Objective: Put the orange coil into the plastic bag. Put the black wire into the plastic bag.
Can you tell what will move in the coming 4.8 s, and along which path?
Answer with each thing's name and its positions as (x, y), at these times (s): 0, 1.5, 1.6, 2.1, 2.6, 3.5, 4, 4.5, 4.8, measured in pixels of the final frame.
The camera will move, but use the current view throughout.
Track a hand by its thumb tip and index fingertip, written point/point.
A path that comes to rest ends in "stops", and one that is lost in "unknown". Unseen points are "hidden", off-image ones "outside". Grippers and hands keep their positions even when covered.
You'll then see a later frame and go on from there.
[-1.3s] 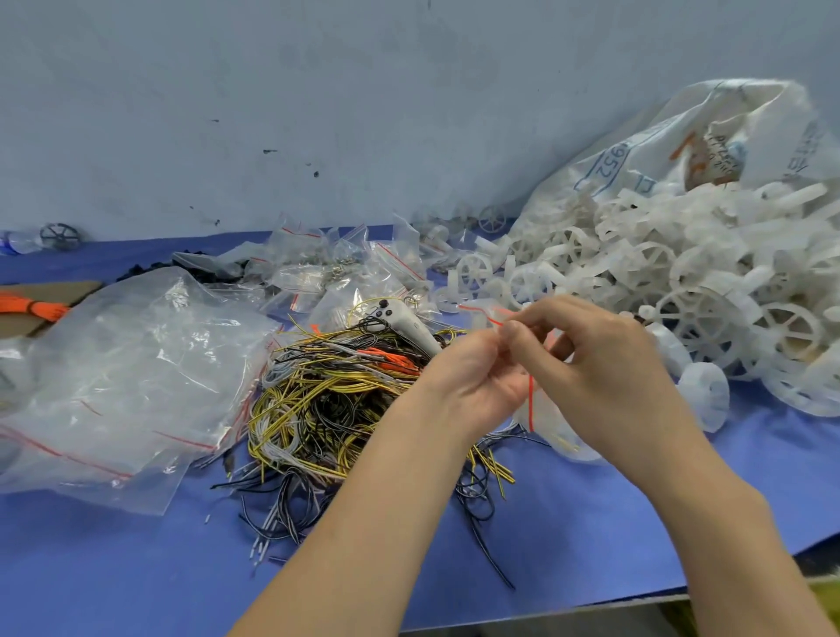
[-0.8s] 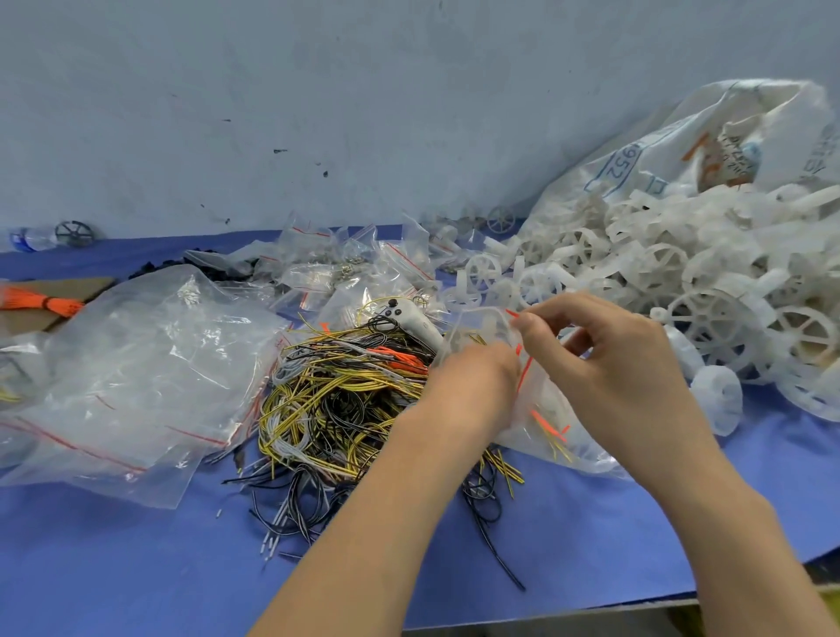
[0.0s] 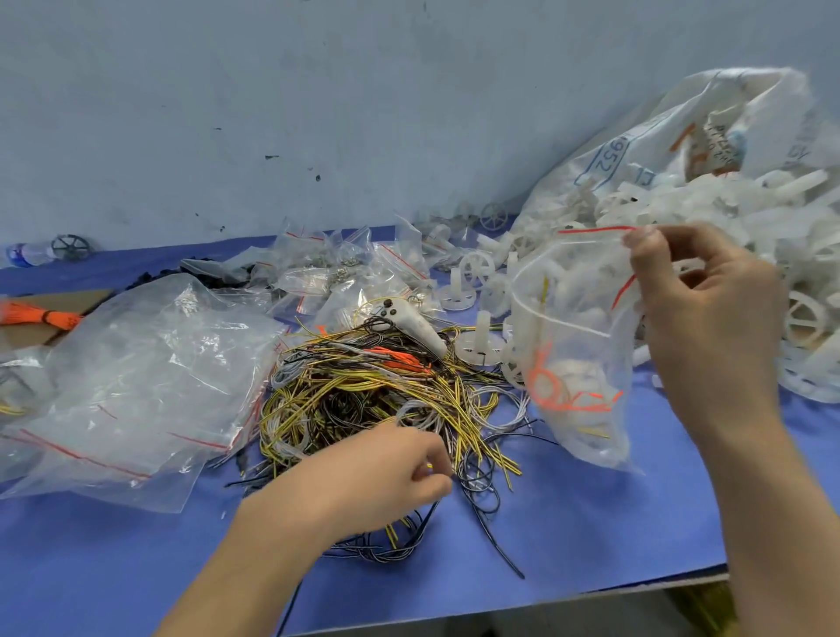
clear zip bag with parts: (575, 348) (552, 379) (551, 377) (552, 380) (506, 404) (536, 397) (547, 415) (531, 427) (557, 399)
orange coil: (562, 390) (545, 418) (544, 418) (549, 419) (542, 445) (554, 446) (554, 450) (554, 462) (563, 452)
black wire: (387, 525) (355, 312) (349, 295) (385, 326) (386, 235) (396, 275) (495, 340) (542, 382) (577, 412)
left hand: (455, 476)/(451, 479) (347, 294)/(345, 307) (337, 274)/(339, 287) (371, 309)/(374, 312) (368, 213)/(370, 220) (380, 256)/(382, 263) (493, 334)/(503, 345) (516, 376)/(527, 362) (496, 335)/(516, 336)
right hand: (649, 223)/(629, 247) (566, 262)/(558, 287) (565, 263)/(555, 287) (570, 267)/(560, 292) (474, 325)/(452, 323) (532, 308)/(503, 300) (515, 319)/(484, 305) (482, 347)/(445, 337) (551, 304)/(518, 292)

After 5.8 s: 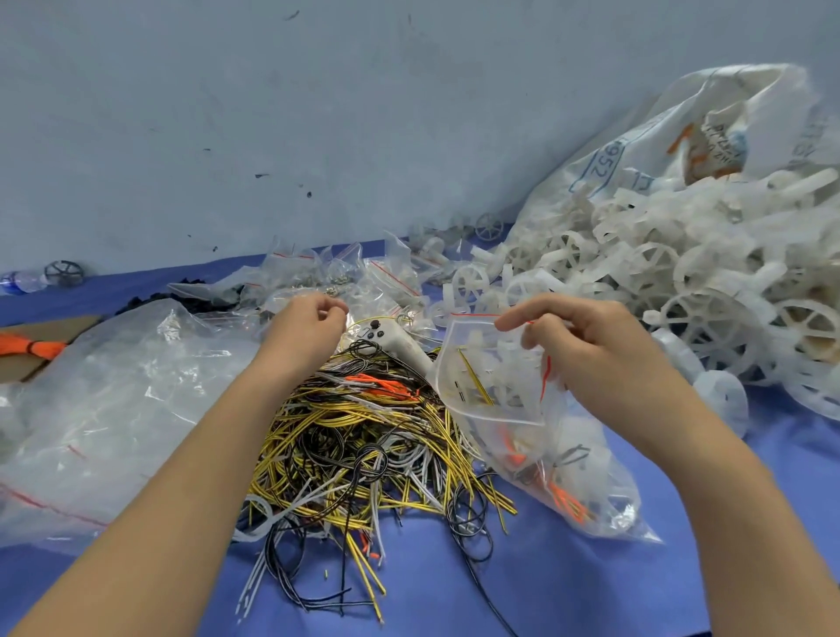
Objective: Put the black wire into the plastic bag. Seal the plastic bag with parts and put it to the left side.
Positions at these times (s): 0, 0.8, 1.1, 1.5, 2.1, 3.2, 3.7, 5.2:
clear zip bag with parts: (541, 427) (530, 428) (524, 431) (520, 429) (489, 445) (539, 456) (550, 456) (551, 425)
orange coil: (551, 486) (541, 471) (537, 473) (536, 473) (549, 496) (557, 493) (558, 500) (577, 506)
black wire: (568, 457) (561, 444) (555, 446) (556, 447) (525, 470) hidden hidden hidden
small clear bag of metal parts: hidden (295, 303) (295, 303) (299, 282) (374, 273) (409, 257) (429, 331) (547, 427)
left hand: (339, 306)/(351, 308) (282, 322)/(295, 321) (276, 331)/(276, 325) (286, 270)/(272, 249) (362, 231)/(325, 206) (357, 207)/(390, 225) (391, 281)/(415, 295) (480, 362)/(480, 352)
right hand: (538, 324)/(493, 331) (510, 317)/(468, 322) (498, 318)/(458, 326) (494, 316)/(453, 324) (461, 345)/(426, 348) (524, 381)/(495, 369) (527, 364)/(504, 362) (526, 318)/(503, 330)

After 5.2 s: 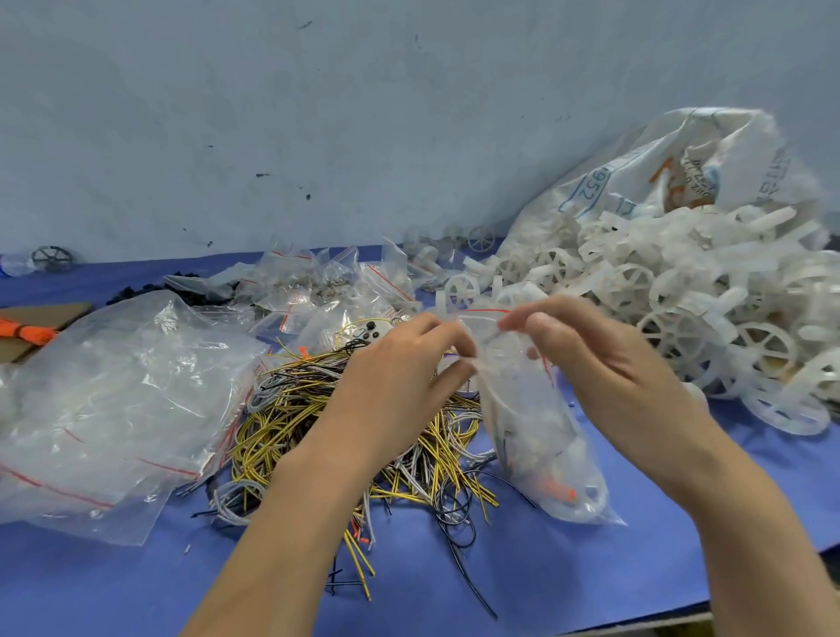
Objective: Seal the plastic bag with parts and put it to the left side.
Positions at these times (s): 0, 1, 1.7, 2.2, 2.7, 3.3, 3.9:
clear zip bag with parts: (535, 418) (512, 390) (501, 378) (481, 380) (483, 382) stops
orange coil: (555, 489) (505, 479) (470, 458) (457, 464) stops
black wire: hidden (576, 431) (564, 422) (541, 434) (545, 433) stops
small clear bag of metal parts: (532, 420) (514, 410) (498, 398) (478, 400) stops
left hand: (474, 361)/(474, 352) (433, 310)/(445, 310) (418, 290)/(428, 307) (394, 295)/(408, 305) (392, 293)/(406, 301) (392, 292)/(406, 302) (400, 293)/(414, 303)
right hand: (519, 322)/(499, 331) (591, 286)/(583, 280) (609, 270)/(591, 272) (583, 286)/(558, 294) (581, 280)/(566, 298) (562, 288)/(554, 300) (549, 290)/(531, 307)

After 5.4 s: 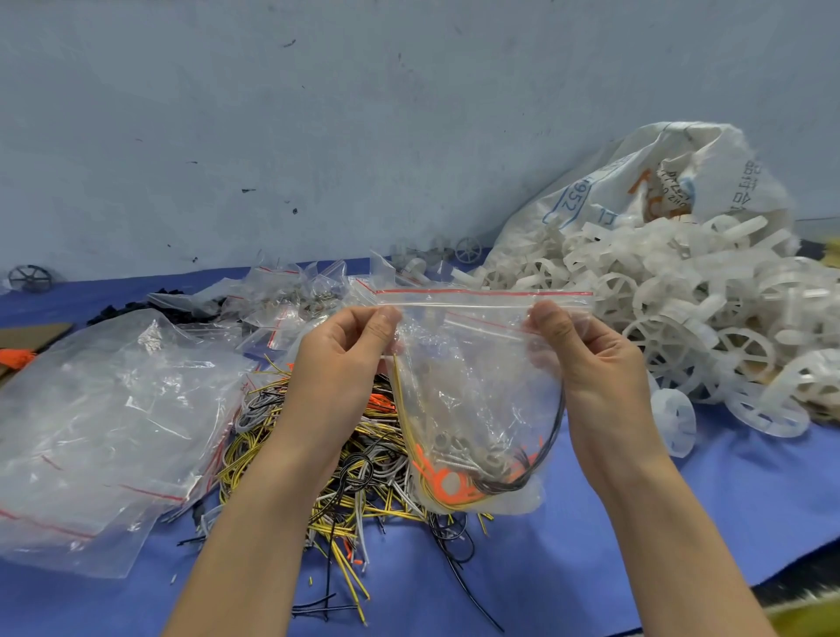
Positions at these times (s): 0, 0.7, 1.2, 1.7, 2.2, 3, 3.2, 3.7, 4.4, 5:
clear zip bag with parts: (480, 401) (482, 403) (484, 403) (479, 415) (479, 414) (479, 412) (478, 412) (482, 409) (481, 429) (479, 432)
orange coil: (450, 482) (452, 485) (453, 486) (452, 502) (450, 501) (453, 498) (453, 497) (457, 495) (463, 523) (467, 526)
black wire: (542, 453) (541, 460) (539, 465) (534, 481) (533, 481) (531, 484) (530, 483) (533, 481) (535, 469) (535, 471)
small clear bag of metal parts: (475, 420) (476, 424) (478, 427) (476, 442) (476, 441) (476, 437) (476, 438) (479, 434) (481, 464) (483, 468)
left hand: (391, 310)/(404, 318) (397, 309)/(410, 319) (415, 308)/(425, 321) (447, 329)/(458, 336) (454, 323)/(463, 338) (437, 319)/(448, 342) (435, 317)/(446, 335) (410, 312)/(421, 319) (520, 322)/(507, 324) (523, 313)/(513, 324)
right hand: (542, 301)/(524, 322) (521, 318)/(509, 325) (519, 312)/(508, 322) (497, 326)/(491, 345) (500, 327)/(484, 338) (494, 324)/(487, 335) (494, 322)/(493, 337) (505, 317)/(499, 332) (529, 319)/(512, 331) (522, 316)/(515, 343)

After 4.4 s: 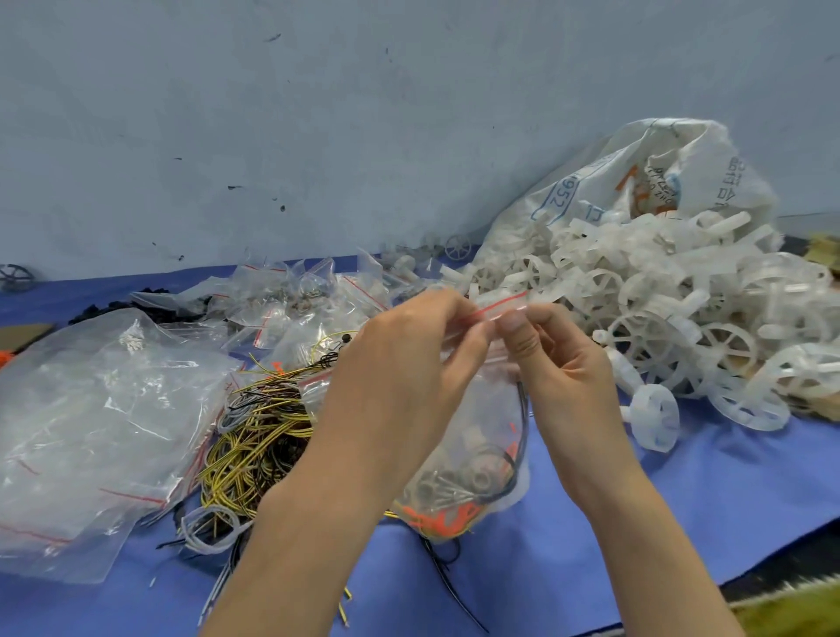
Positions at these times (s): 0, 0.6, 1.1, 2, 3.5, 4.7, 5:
clear zip bag with parts: (459, 427) (453, 428) (451, 432) (469, 414) (437, 391) outside outside
orange coil: (440, 521) (443, 525) (442, 524) (451, 508) (406, 492) outside outside
black wire: (513, 466) (509, 467) (513, 466) (520, 465) (500, 455) hidden hidden
small clear bag of metal parts: (459, 462) (460, 466) (464, 469) (458, 442) (419, 425) outside outside
left hand: (498, 318)/(486, 321) (500, 309)/(491, 321) (504, 314)/(482, 339) (399, 387)/(371, 400) (316, 297)/(311, 323) outside outside
right hand: (507, 315)/(490, 328) (499, 312)/(494, 340) (515, 302)/(491, 319) (555, 287)/(527, 305) (519, 270)/(486, 291) (103, 239)/(123, 244) (229, 281)/(229, 290)

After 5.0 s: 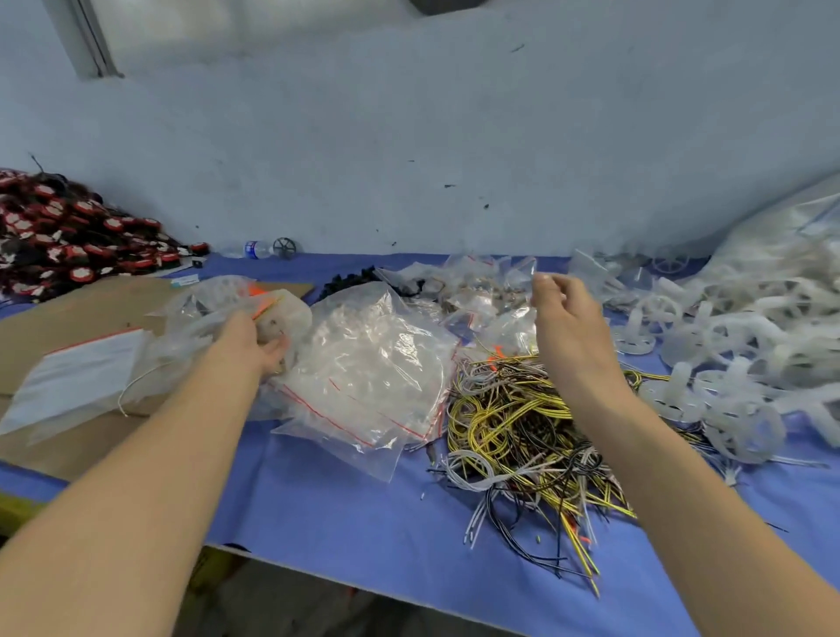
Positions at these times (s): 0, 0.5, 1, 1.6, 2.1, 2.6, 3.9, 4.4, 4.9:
clear zip bag with parts: (249, 339) (285, 374) (294, 387) stops
orange coil: (265, 313) (339, 350) (344, 376) stops
small clear bag of metal parts: (282, 322) hidden hidden (324, 393) (324, 393) (324, 393) (324, 393) (324, 393) hidden
empty clear zip bag: (367, 372) (367, 372) (389, 341) (664, 324) (675, 395) (699, 399) (777, 433) outside outside
left hand: (267, 309)/(272, 312) (369, 383)/(382, 392) (403, 365)/(408, 365) (581, 334)/(579, 268) (604, 365)/(612, 370) (600, 333)/(614, 367) (670, 388)/(678, 391) (722, 426)/(701, 383) (730, 376)/(745, 376)
right hand: (544, 271)/(529, 278) (554, 290)/(543, 280) (578, 299)/(569, 278) outside/(778, 329) (806, 337)/(768, 354) outside/(830, 358) (768, 400)/(767, 380) (716, 415)/(728, 383) (800, 445)/(783, 398)

